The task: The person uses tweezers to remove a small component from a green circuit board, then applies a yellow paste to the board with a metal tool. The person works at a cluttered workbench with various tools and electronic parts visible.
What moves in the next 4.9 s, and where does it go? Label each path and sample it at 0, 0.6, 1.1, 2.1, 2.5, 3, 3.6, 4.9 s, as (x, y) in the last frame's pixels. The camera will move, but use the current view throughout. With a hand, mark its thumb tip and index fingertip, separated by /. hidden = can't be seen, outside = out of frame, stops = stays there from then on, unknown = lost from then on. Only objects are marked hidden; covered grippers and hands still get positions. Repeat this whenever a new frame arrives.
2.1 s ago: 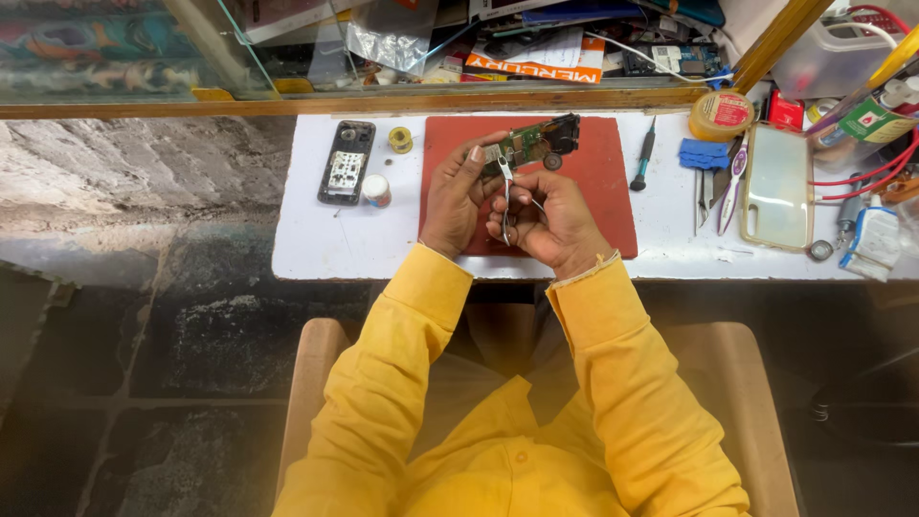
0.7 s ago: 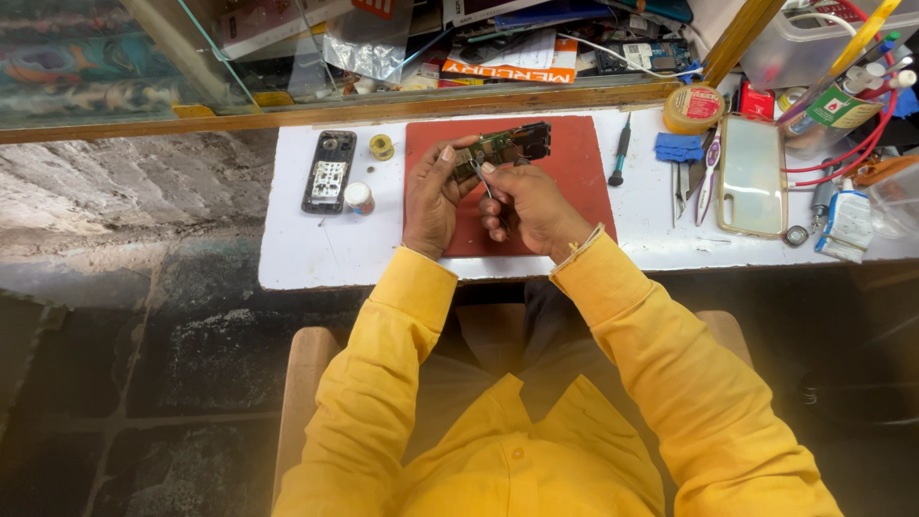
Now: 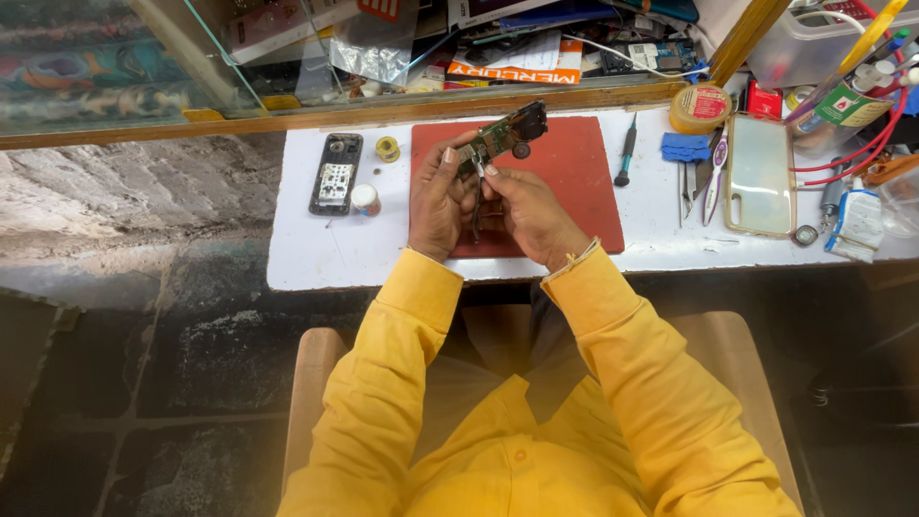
green phone circuit board: (501, 135) (502, 144) (502, 146) (496, 142) (486, 144) (483, 145) (490, 142) (505, 141)
small metal cutting pliers: (478, 191) (488, 196) (485, 187) (474, 172) (467, 171) (465, 171) (471, 167) (480, 165)
left hand: (448, 150)/(471, 135) (445, 153)/(467, 142) (443, 152)/(466, 142) (435, 152)/(460, 138) (429, 153)/(451, 139) (426, 152)/(446, 140) (430, 152)/(454, 138) (452, 148)/(468, 137)
right hand: (491, 167)/(492, 192) (490, 169)/(504, 198) (484, 171)/(499, 202) (476, 176)/(491, 193) (467, 180)/(486, 191) (466, 179)/(486, 188) (471, 177)/(490, 186) (478, 174)/(491, 189)

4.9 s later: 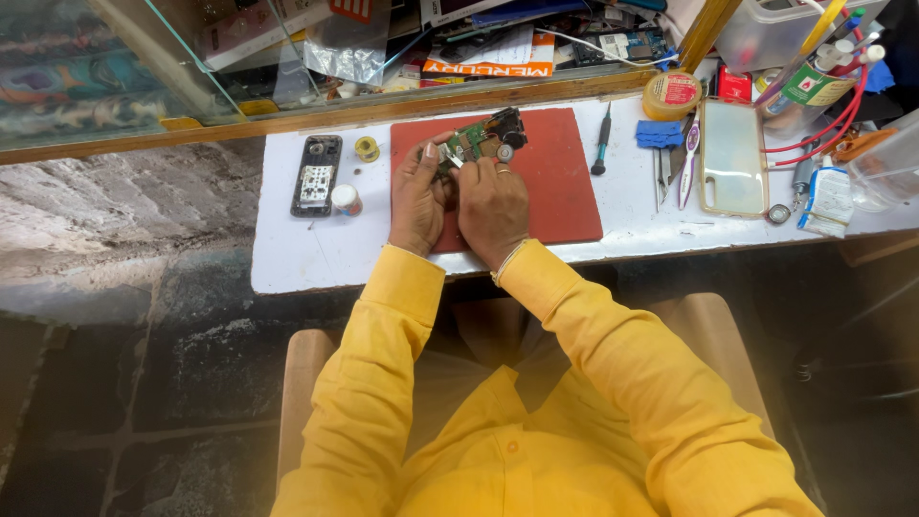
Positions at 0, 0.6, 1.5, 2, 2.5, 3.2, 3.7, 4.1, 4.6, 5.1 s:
green phone circuit board: (481, 138) (487, 140) (478, 132) (486, 137) (492, 140) (491, 143) (486, 144) (503, 139) (503, 153) (503, 155)
small metal cutting pliers: (457, 162) (471, 164) (463, 160) (467, 156) (465, 161) (494, 177) (489, 160) (530, 152) (529, 142) (514, 153)
left hand: (429, 146)/(445, 135) (435, 148)/(453, 137) (429, 144)/(448, 129) (442, 146)/(457, 132) (442, 149)/(456, 138) (453, 150)/(471, 140) (457, 150)/(474, 140) (479, 141)/(497, 139) (488, 147)/(505, 150) (478, 153)/(495, 149)
right hand: (455, 171)/(469, 186) (460, 165)/(475, 185) (455, 160)/(470, 177) (459, 159)/(475, 177) (464, 170)/(480, 185) (479, 153)/(494, 180) (480, 156)/(495, 181) (502, 151)/(517, 159) (515, 135)/(533, 156) (505, 184)/(519, 193)

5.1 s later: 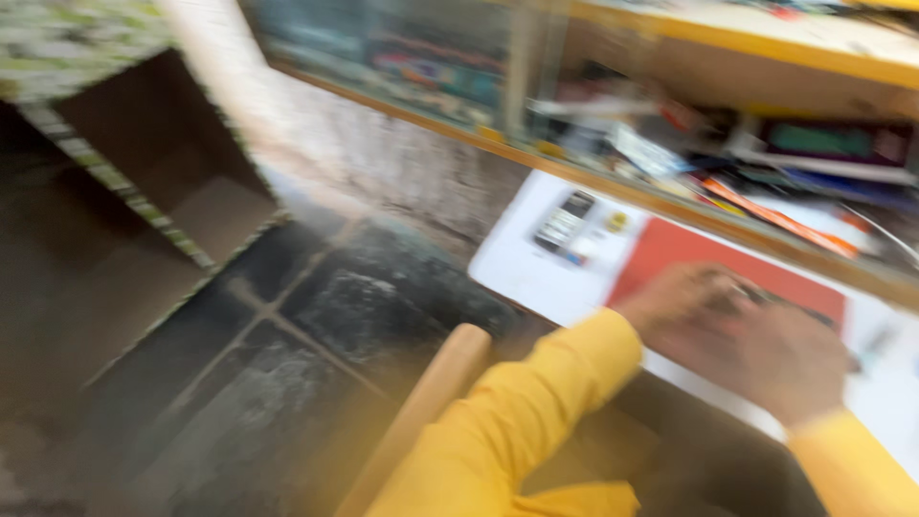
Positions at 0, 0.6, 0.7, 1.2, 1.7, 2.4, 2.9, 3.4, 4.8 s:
green phone circuit board: (755, 297) (761, 306) (764, 302) (772, 303) (767, 295) (772, 294) (784, 300) (776, 301) (731, 289)
small metal cutting pliers: (765, 302) (749, 306) (751, 303) (747, 302) (744, 299) (758, 305) (755, 301) (755, 302) (753, 340)
left hand: (730, 282)/(747, 287) (728, 286)/(745, 294) (729, 286)/(745, 293) (727, 288)/(748, 291) (718, 276)/(738, 281) (728, 281)/(753, 282) (729, 281)/(754, 285) (726, 269)/(753, 272) (721, 255)/(739, 266)
right hand: (746, 324)/(753, 340) (737, 311)/(764, 334) (739, 309)/(764, 331) (739, 307)/(755, 326) (739, 303)/(754, 324) (748, 302)/(767, 320) (748, 307)/(768, 328) (743, 304)/(758, 325) (760, 334)/(734, 344)

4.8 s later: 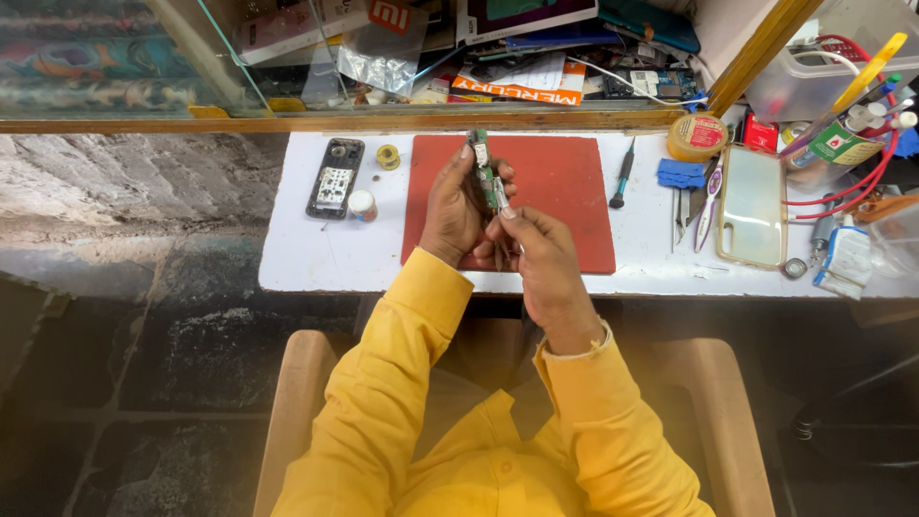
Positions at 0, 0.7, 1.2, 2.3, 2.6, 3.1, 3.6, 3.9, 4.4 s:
green phone circuit board: (487, 177) (497, 188) (500, 193) (510, 200) stops
small metal cutting pliers: (508, 221) (521, 217) (525, 220) (537, 201) (531, 192) (529, 188) (529, 185) (530, 187) (545, 205)
left hand: (463, 149)/(485, 152) (482, 160)/(501, 159) (485, 162)/(506, 158) (506, 171)/(520, 169) (506, 169)/(519, 164) (502, 166)/(513, 164) (496, 164)/(509, 157) stops
right hand: (511, 213)/(496, 232) (535, 202)/(526, 229) (532, 207)/(527, 234) (539, 194)/(543, 229) (530, 195)/(538, 218) (524, 199)/(539, 216) (531, 188)/(535, 219) (533, 188)/(534, 219) (548, 190)/(546, 223)

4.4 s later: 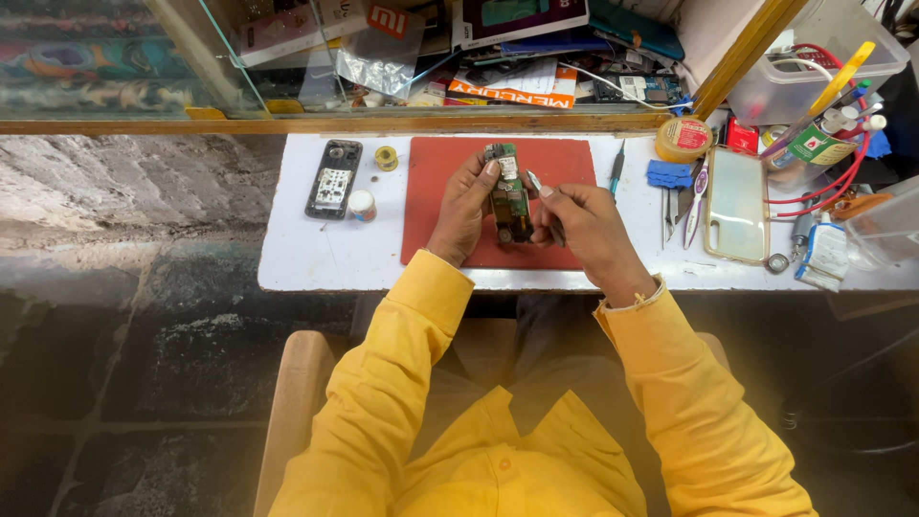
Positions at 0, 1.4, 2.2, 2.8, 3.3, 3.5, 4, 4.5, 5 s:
small metal cutting pliers: (546, 204) (522, 181) (524, 176) (528, 175) (520, 176) (521, 174) (524, 177) (529, 172) (529, 169)
right hand: (548, 189)/(546, 221) (525, 186)/(535, 201) (529, 172)/(532, 199) (530, 173)/(537, 206) (520, 178)/(536, 200) (515, 188)/(529, 201) (529, 174)/(544, 196) (532, 167)/(547, 199) (524, 178)/(540, 196)

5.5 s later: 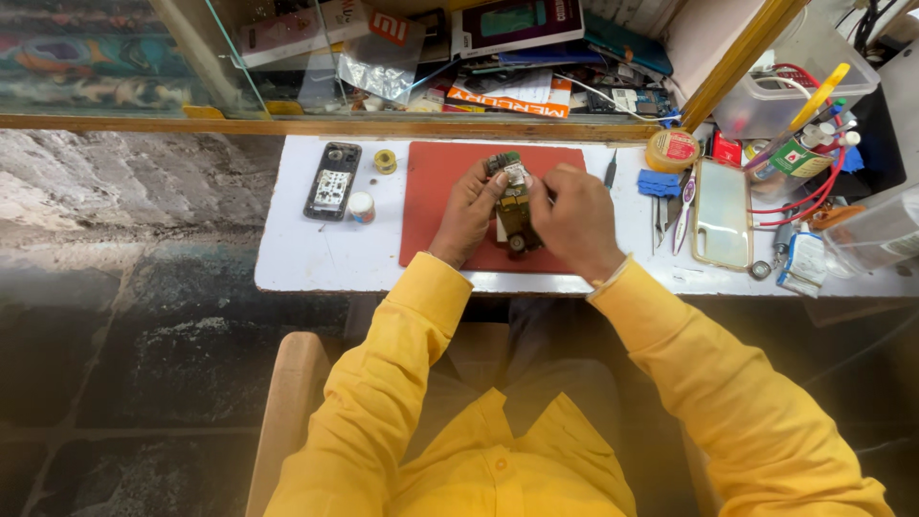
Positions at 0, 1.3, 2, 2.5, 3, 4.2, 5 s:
green phone circuit board: (514, 205) (521, 206) (508, 207) (510, 217) stops
small metal cutting pliers: (527, 178) (539, 182) (547, 188) (547, 198) (537, 199) (527, 195) (531, 194)
left hand: (503, 175)/(514, 165) (509, 177)/(522, 167) (509, 171)/(527, 168) (515, 189)/(530, 187) (508, 192)/(522, 187) (506, 187)/(519, 182) (505, 187)/(518, 180)
right hand: (529, 178)/(546, 197) (538, 182)/(556, 197) (551, 190)/(558, 216) (548, 194)/(548, 225) (528, 209)/(547, 226) (527, 195)/(542, 217) (524, 202)/(544, 216)

